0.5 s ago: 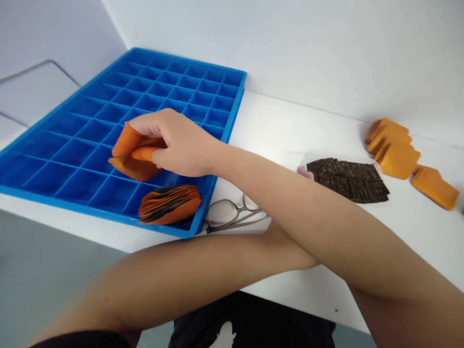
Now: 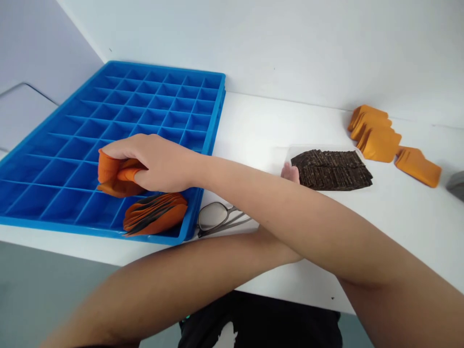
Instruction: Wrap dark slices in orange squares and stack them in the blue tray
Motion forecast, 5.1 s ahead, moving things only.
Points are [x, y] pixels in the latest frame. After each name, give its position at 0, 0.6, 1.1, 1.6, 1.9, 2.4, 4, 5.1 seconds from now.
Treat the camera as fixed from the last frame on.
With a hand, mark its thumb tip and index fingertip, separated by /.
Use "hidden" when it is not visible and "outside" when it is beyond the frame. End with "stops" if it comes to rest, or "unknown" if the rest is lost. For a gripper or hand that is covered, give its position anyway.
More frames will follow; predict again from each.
orange pouch: [120, 185] [125, 180] [123, 186] [138, 184] [134, 182] [139, 176] stops
orange pouch: hidden hidden hidden hidden hidden hidden [446, 166] [416, 161]
right hand: [141, 171]/[118, 187] [133, 168]/[111, 176] [134, 174]/[114, 184] [150, 176]/[129, 181] [144, 176]/[121, 165] [136, 171]/[142, 174] [142, 143]/[150, 154] [391, 166]/[403, 166]

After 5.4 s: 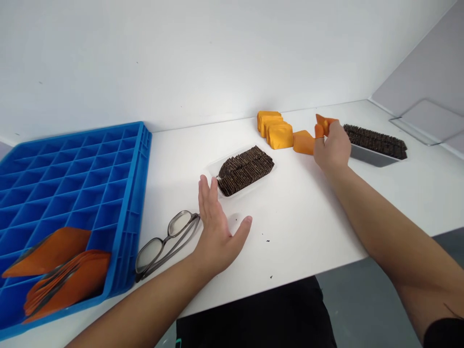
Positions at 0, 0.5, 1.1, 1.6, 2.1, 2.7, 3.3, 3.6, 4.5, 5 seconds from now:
orange pouch: [325, 124] [252, 189] [243, 190] [250, 199] [236, 233] [236, 230] [232, 230] [243, 222] [240, 234] [246, 233]
left hand: [244, 217]/[214, 179] [247, 226]/[224, 185] [235, 208]/[218, 178] [260, 249]/[233, 190] unknown
right hand: [314, 126]/[319, 125] [265, 170]/[244, 183] [241, 203]/[251, 202] [246, 210]/[258, 207] [228, 232]/[246, 242] [243, 226]/[228, 214] [249, 222]/[235, 219] [247, 222]/[247, 217] [252, 284]/[250, 230] [250, 281]/[255, 235]

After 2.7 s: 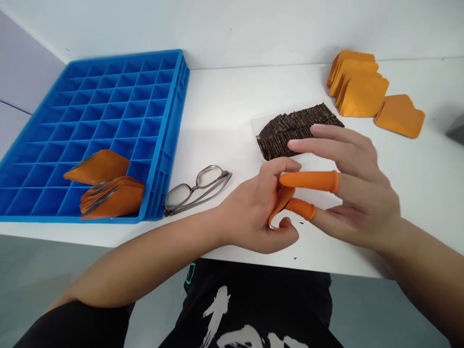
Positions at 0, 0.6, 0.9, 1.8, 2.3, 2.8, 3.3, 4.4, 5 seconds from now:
orange pouch: [280, 200] [275, 199] [295, 193] [283, 206] [284, 206] [289, 202] [297, 196] [278, 202] [270, 198]
left hand: [283, 219]/[307, 176] [294, 208]/[282, 184] [301, 213]/[277, 174] [301, 216]/[288, 196] [291, 229]/[292, 198] [299, 237]/[308, 172] [303, 222]/[308, 176] [304, 214]/[281, 195] [316, 219]/[276, 189]
right hand: [288, 198]/[282, 178] [298, 195]/[290, 187] [297, 195]/[305, 189] [294, 267]/[306, 206] [280, 256]/[300, 212] [279, 235]/[291, 224] [272, 221]/[284, 208] [269, 257]/[294, 218] [270, 241]/[288, 210]

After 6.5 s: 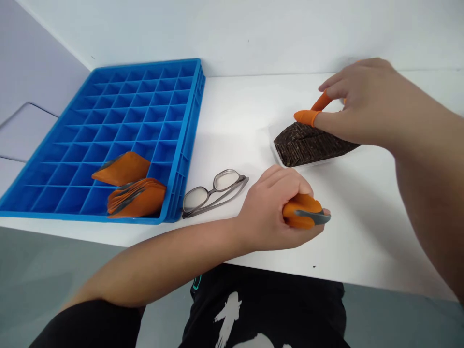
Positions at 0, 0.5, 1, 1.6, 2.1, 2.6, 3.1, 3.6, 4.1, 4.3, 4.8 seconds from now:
clear tub of dark slices: [312, 144] [301, 145] [302, 143] [307, 141] [313, 140] [325, 138] stops
left hand: [329, 215]/[302, 208] [318, 214]/[304, 205] [317, 214]/[306, 205] [318, 216]/[308, 205] [317, 217]/[306, 204] [313, 212]/[301, 202] [311, 212]/[300, 201] [312, 213]/[301, 202] [311, 213]/[301, 201] [313, 214]/[302, 202] [309, 210]/[301, 199]
right hand: [300, 120]/[318, 118] [303, 130]/[313, 125] [297, 130]/[311, 122] [308, 125]/[311, 123] [290, 129]/[307, 113] [318, 115]/[352, 106] [326, 118]/[325, 110] [313, 127]/[324, 118] [316, 125]/[325, 116] [312, 125]/[323, 117] [316, 122]/[325, 117]

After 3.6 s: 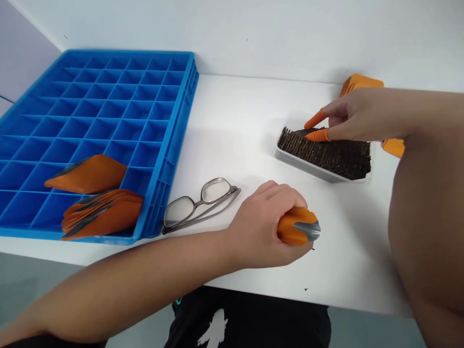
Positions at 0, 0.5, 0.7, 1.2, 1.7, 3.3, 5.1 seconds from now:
orange pouch: [297, 227] [297, 228] [297, 229] [296, 224] [294, 223] [286, 208] [282, 197]
dark slice: hidden hidden hidden [303, 132] [305, 127] [328, 198] [289, 193]
left hand: [307, 234]/[296, 223] [306, 234]/[296, 222] [308, 236]/[297, 223] [304, 230]/[296, 220] [304, 227]/[294, 220] [303, 224]/[304, 204] [322, 222]/[282, 175]
right hand: [309, 139]/[319, 129] [312, 136]/[320, 127] [307, 136]/[319, 129] [312, 134]/[321, 129] [303, 130]/[309, 127] [366, 195]/[341, 198] unknown

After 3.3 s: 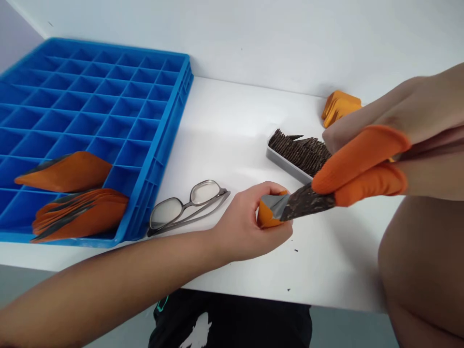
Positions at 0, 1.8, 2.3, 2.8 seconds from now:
orange pouch: [272, 211] [269, 200] [176, 183] [63, 161]
dark slice: [304, 202] [276, 197] hidden hidden
left hand: [287, 227]/[289, 208] [304, 225]/[270, 180] [324, 262]/[264, 156] [315, 240]/[299, 225]

